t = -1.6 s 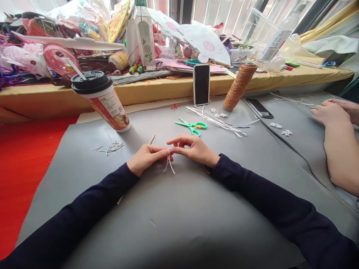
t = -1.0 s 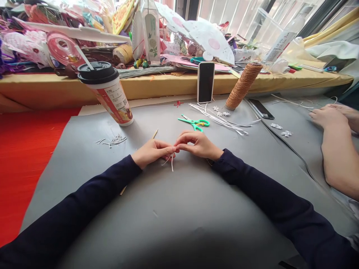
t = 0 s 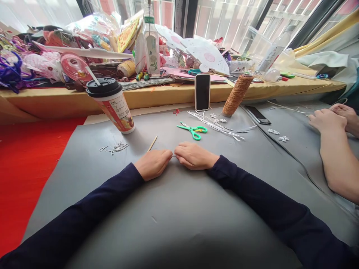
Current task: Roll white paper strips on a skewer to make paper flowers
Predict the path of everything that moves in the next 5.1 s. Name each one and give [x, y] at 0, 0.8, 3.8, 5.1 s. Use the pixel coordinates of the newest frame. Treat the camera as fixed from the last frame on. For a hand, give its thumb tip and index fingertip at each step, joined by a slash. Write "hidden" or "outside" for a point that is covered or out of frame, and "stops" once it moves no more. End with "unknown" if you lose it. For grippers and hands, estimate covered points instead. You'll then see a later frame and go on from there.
left hand: [169, 159]/[169, 161] [171, 158]/[169, 159] [168, 154]/[168, 160] [166, 149]/[167, 157]

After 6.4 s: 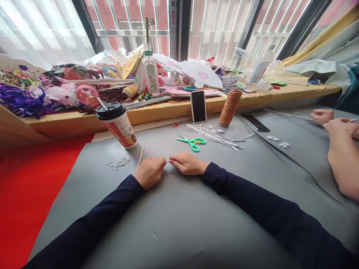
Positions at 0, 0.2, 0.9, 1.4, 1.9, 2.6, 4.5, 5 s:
green scissors: [192, 143] [192, 143] [192, 143] [192, 143] [192, 143] [207, 149] [201, 133] [194, 142]
short thin white strip: hidden hidden hidden hidden hidden hidden [182, 125] [176, 140]
left hand: [165, 164]/[164, 167] [165, 165]/[165, 168] [165, 161]/[165, 158] [182, 146]/[182, 142] [202, 130]/[201, 132] [189, 129]/[188, 130] [181, 131]/[180, 132] [164, 149]/[164, 151]
right hand: [172, 162]/[174, 166] [172, 162]/[176, 166] [212, 129]/[214, 119] [215, 128]/[212, 128] [215, 126]/[212, 125] [214, 154]/[220, 153] [200, 142]/[205, 142] [191, 142]/[189, 138]

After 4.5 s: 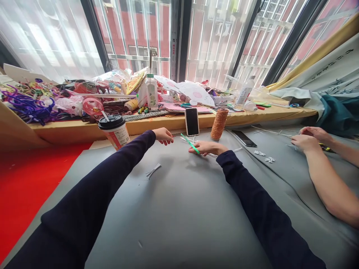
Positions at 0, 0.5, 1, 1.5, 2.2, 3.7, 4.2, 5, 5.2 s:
small white paper flower with loose ends: [154, 170] [154, 170] [155, 170] [153, 170] [159, 172] [164, 177] [166, 176] hidden hidden
green scissors: [192, 145] [185, 153] [193, 153] stops
short thin white strip: [175, 137] [169, 150] [161, 166] [162, 163] hidden [163, 167] stops
left hand: [174, 142]/[173, 143] [156, 158]/[156, 160] [159, 169]/[161, 167] [158, 165]/[159, 165] [160, 167]/[159, 167] [167, 176]/[168, 181] [166, 175]/[168, 181] [166, 175]/[166, 176] [165, 173]/[166, 180]
right hand: [191, 153]/[196, 153] [182, 153]/[181, 149] [164, 163]/[162, 165] [171, 158]/[170, 156] [169, 165]/[168, 163] [166, 168]/[165, 171] [167, 167]/[166, 172] [166, 169]/[169, 176] [165, 170]/[167, 176]

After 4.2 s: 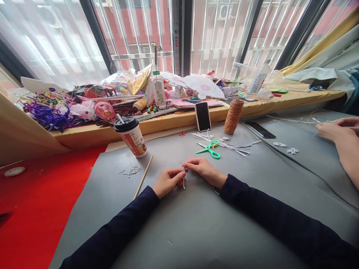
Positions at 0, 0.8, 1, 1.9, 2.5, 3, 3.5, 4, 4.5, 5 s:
small white paper flower with loose ends: [184, 174] hidden hidden hidden hidden hidden [177, 179] [177, 174] [170, 174] [168, 187]
left hand: [186, 173]/[187, 179] [186, 173]/[185, 174] [184, 172]/[186, 178] [180, 173]/[180, 174] [181, 172]/[183, 178] [181, 168]/[182, 175] [182, 171]/[186, 175] [179, 169]/[181, 168] [164, 171]/[170, 181] [156, 193]/[166, 195]
right hand: [186, 165]/[185, 170] [185, 167]/[188, 174] [185, 168]/[186, 174] [185, 173]/[182, 172] [186, 170]/[184, 177] [183, 169]/[185, 173] [188, 165]/[186, 172] [189, 166]/[188, 167] [187, 168]/[186, 168] [188, 169]/[186, 169]

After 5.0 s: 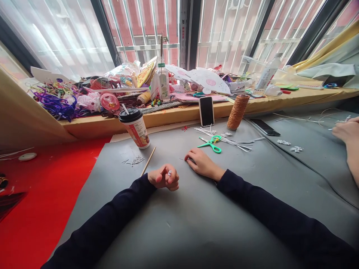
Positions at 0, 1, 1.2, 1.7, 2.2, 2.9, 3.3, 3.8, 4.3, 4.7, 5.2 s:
small white paper flower with loose ends: [169, 175] [174, 158] [176, 158] [179, 157] [180, 157] [178, 156] [172, 154] [171, 155] [172, 156] [169, 153] [169, 156]
left hand: [157, 179]/[166, 182] [176, 155]/[181, 157] [177, 155]/[183, 157] [179, 155]/[180, 153] [179, 155]/[178, 158] [178, 156]/[177, 154] [173, 150]/[173, 148] [172, 151]/[173, 151] [172, 151]/[171, 151] stops
right hand: [189, 161]/[186, 161] [190, 154]/[187, 154] [187, 156]/[185, 153] [186, 155]/[184, 155] [184, 154]/[180, 157] [181, 156]/[176, 156] [175, 151]/[171, 150] [173, 152]/[168, 151] [174, 152]/[170, 146] [173, 153]/[172, 152] [173, 153]/[171, 152]

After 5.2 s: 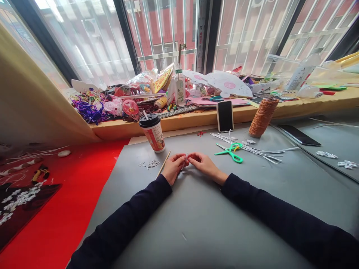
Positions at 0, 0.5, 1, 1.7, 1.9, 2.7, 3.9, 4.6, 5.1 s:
small white paper flower with loose ends: [185, 162] [186, 163] [187, 161] [187, 163] [187, 163] [188, 163] [188, 166] [189, 171] [188, 170]
left hand: [187, 156]/[186, 156] [188, 158]/[187, 156] [187, 158]/[186, 156] [188, 158]/[186, 157] [190, 159]/[187, 158] [188, 158]/[188, 157] [190, 160]/[190, 159] [191, 165]/[191, 166] [190, 165]/[190, 163]
right hand: [189, 159]/[187, 158] [191, 159]/[189, 158] [191, 162]/[189, 162] [192, 160]/[188, 158] [192, 159]/[191, 154] [191, 159]/[192, 158] [192, 160]/[190, 159] [190, 162]/[191, 164] [192, 162]/[192, 163]

